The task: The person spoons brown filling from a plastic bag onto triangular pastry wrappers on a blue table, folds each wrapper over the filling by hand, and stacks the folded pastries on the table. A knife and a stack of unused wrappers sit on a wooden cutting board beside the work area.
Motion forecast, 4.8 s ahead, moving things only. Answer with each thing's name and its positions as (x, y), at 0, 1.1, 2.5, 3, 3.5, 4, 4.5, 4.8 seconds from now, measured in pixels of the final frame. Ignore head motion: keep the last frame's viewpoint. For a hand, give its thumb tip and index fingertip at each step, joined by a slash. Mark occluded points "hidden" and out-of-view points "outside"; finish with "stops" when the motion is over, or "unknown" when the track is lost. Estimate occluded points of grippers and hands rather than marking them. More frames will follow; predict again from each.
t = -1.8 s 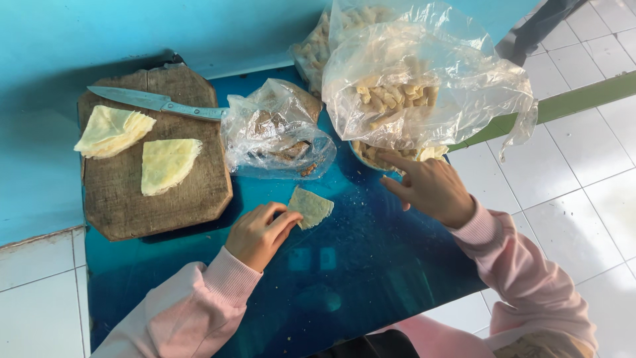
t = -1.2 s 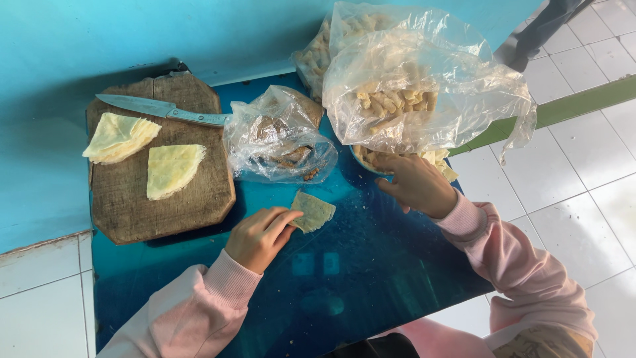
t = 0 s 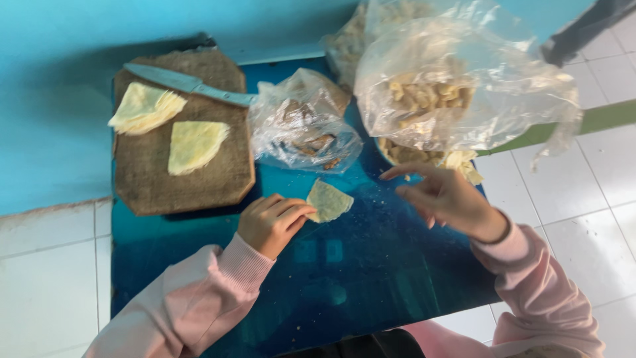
pastry wrapper filled and rolled: (328, 201) (334, 198) (339, 194) (338, 194) (338, 194) (336, 194) (331, 200) (328, 199)
small dark spoon: hidden (332, 141) (329, 136) (326, 136) (325, 137) (329, 137) (342, 193) (332, 199)
left hand: (306, 215)/(309, 211) (317, 212)/(316, 208) (322, 211)/(321, 205) (322, 210)/(320, 205) (321, 211)/(320, 204) (318, 211)/(317, 205) (315, 215)/(309, 211) (314, 212)/(305, 208)
right hand: (401, 193)/(387, 176) (359, 203)/(335, 179) (347, 154)/(335, 135) (348, 153)/(333, 128) (338, 155)/(334, 141) (345, 149)/(341, 135) (370, 204)/(361, 191) (373, 215)/(353, 194)

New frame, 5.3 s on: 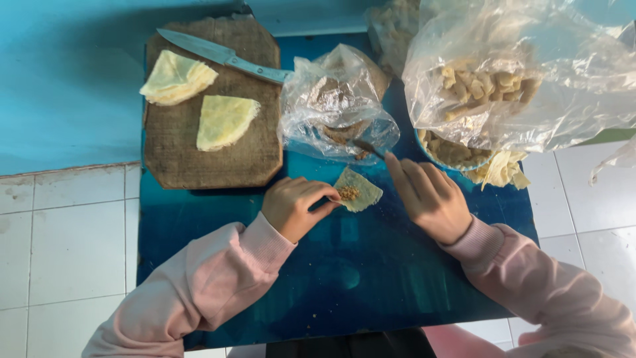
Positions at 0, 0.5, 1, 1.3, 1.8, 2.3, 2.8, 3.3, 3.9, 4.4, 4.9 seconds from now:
small dark spoon: (368, 148) (357, 127) (361, 124) (370, 166) (364, 176) (364, 178) (365, 129) (347, 128) stops
left hand: (338, 203)/(333, 199) (343, 202)/(339, 195) (344, 198)/(339, 189) (339, 198)/(335, 193) (337, 194)/(330, 189) (337, 193)/(333, 187) (340, 185)/(339, 180) (331, 182)/(331, 177) (326, 191)/(320, 187) (350, 184)/(348, 170) (341, 195)/(343, 186)
right hand: (410, 178)/(392, 152) (379, 151)/(367, 119) (378, 139)/(375, 121) (399, 172)/(394, 162) (397, 185)/(387, 172) (407, 189)/(386, 174) (387, 147)/(389, 136) (379, 173)/(368, 156) (374, 189)/(372, 180) (369, 186)/(362, 175) (364, 192)/(362, 176)

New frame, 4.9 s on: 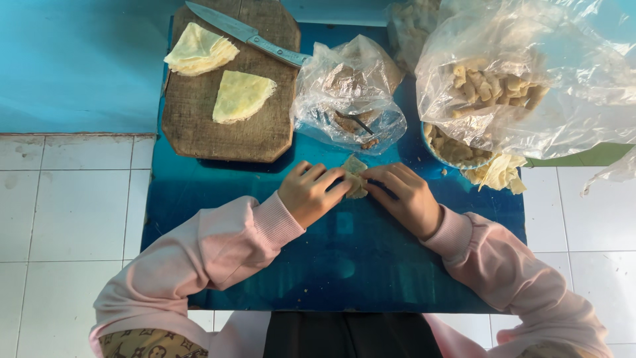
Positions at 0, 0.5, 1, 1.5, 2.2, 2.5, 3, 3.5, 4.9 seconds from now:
right hand: (366, 190)/(366, 174) (367, 197)/(359, 185) (364, 198)/(357, 186) (361, 208)/(356, 193) (357, 187)/(358, 178) (363, 185)/(362, 177) (365, 186)/(362, 180) (366, 195)/(360, 183) (365, 191)/(365, 179)

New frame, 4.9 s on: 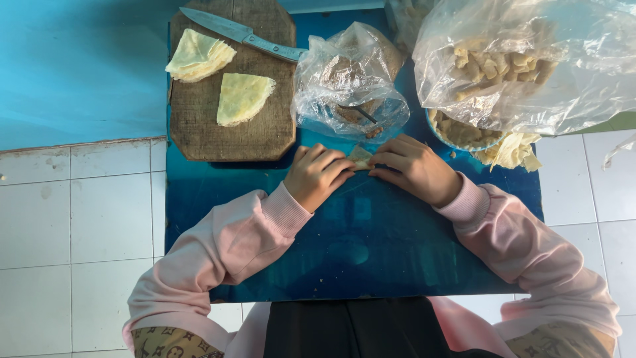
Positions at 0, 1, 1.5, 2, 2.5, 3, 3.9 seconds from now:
pastry wrapper filled and rolled: (360, 159) (356, 157) (355, 158) (354, 155) (355, 152) (353, 149) (356, 138)
left hand: (351, 174)/(350, 165) (350, 165)/(339, 162) (351, 162)/(347, 158) (350, 162)/(347, 152) (349, 158)/(347, 150) (348, 159)/(348, 146) (343, 153)/(345, 141)
right hand: (374, 176)/(373, 164) (374, 170)/(361, 159) (369, 167)/(363, 156) (367, 163)/(358, 151) (366, 162)/(359, 151) (365, 158)/(358, 140) (363, 146)/(365, 134)

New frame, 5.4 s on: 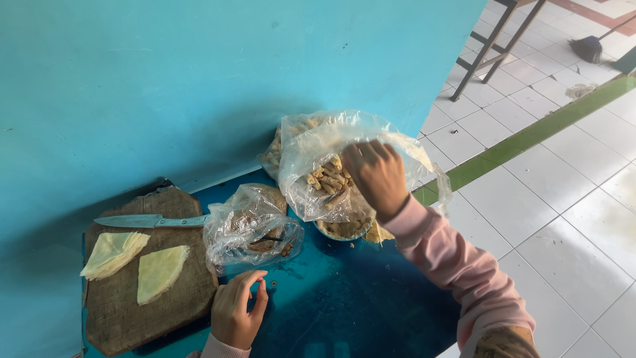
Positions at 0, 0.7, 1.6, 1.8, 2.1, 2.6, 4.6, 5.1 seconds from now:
stack of triangular pastry wrappers: (160, 271) (160, 271) (160, 271) (160, 271) (160, 271) (156, 257) (262, 296) (259, 306)
left hand: (263, 284)/(261, 271) (265, 283)/(263, 270) (295, 267)/(286, 269) (300, 263)/(292, 265) (308, 256)/(301, 258) (312, 256)/(305, 257) unknown
right hand: (343, 153)/(349, 151) (355, 173)/(359, 168) (289, 252)/(285, 241) (242, 238)/(231, 228) (198, 236)/(189, 209) (199, 235)/(190, 218) (282, 293)/(276, 276) (274, 311)/(267, 290)

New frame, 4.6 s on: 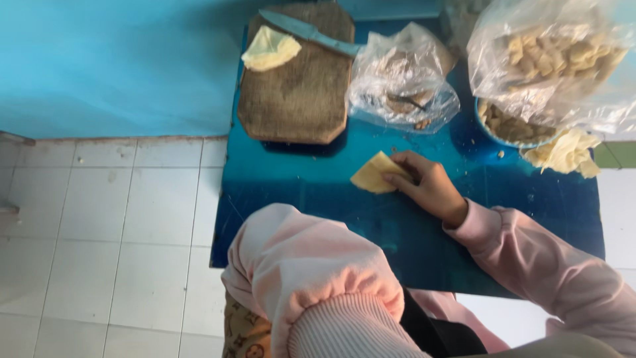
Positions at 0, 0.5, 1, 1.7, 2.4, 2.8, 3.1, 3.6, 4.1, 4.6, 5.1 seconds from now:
stack of triangular pastry wrappers: (379, 174) (371, 180) (370, 179) (384, 183) (385, 186) (402, 180) (396, 183) (390, 184) (393, 190) (407, 201) (415, 223)
single thin pastry wrapper: hidden hidden hidden hidden hidden hidden hidden hidden hidden (410, 182) (403, 153)
right hand: (387, 179)/(388, 162) (373, 190)/(375, 170) (374, 188)/(377, 168) (397, 194)/(399, 172) (396, 199)/(398, 176) (422, 193)/(417, 172) (412, 190)/(409, 162) (397, 207)/(393, 193) (405, 189)/(399, 179) (420, 175)/(415, 172) (416, 174)/(401, 158)

